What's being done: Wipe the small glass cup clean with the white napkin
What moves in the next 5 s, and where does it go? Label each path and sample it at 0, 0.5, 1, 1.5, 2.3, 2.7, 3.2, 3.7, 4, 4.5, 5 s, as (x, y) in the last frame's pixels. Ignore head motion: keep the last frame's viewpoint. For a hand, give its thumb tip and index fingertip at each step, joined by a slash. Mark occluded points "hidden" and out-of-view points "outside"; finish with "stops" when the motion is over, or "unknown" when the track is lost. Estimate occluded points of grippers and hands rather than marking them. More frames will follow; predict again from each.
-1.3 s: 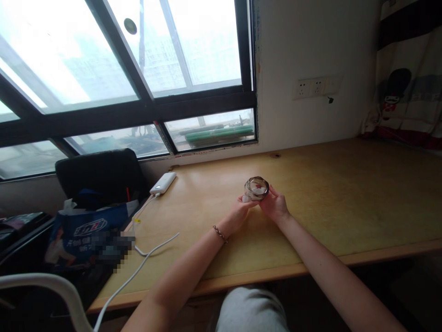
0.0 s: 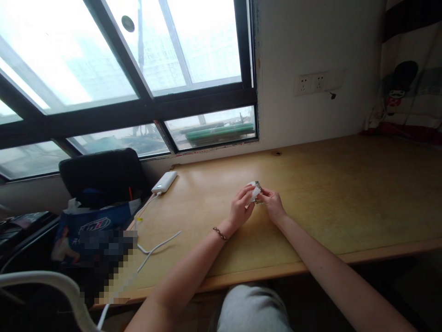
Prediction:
small glass cup: (258, 193) (256, 196) (259, 199) (254, 190) (253, 194) (260, 200) (263, 195) (253, 201) (253, 200) (262, 194) (255, 194)
white napkin: (254, 191) (247, 189) (256, 193) (247, 199) (252, 196) (255, 194) (251, 194) (242, 196) (244, 195) (253, 191) (245, 190)
left hand: (254, 200)/(259, 191) (246, 190)/(252, 193) (253, 196)/(260, 192) (246, 188)/(254, 189) unknown
right hand: (256, 194)/(254, 189) (259, 193)/(254, 193) (257, 195)/(255, 198) (261, 192)/(255, 187) (258, 192)/(254, 193) (266, 190)/(266, 196) (270, 186)/(265, 187) (258, 189)/(255, 191) (260, 187)/(253, 189) (270, 186)/(258, 189) (263, 190)/(253, 189)

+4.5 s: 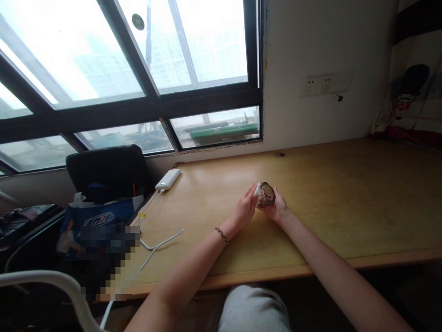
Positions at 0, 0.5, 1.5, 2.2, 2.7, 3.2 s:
left hand: (260, 197)/(261, 185) (250, 190)/(256, 186) (263, 203)/(248, 184) (257, 194)/(263, 188) (253, 190)/(260, 186) (260, 195)/(263, 189)
right hand: (275, 187)/(262, 190) (267, 190)/(257, 189) (266, 187)/(260, 185) (261, 193)/(257, 192) (269, 190)/(265, 188) (266, 193)/(263, 192)

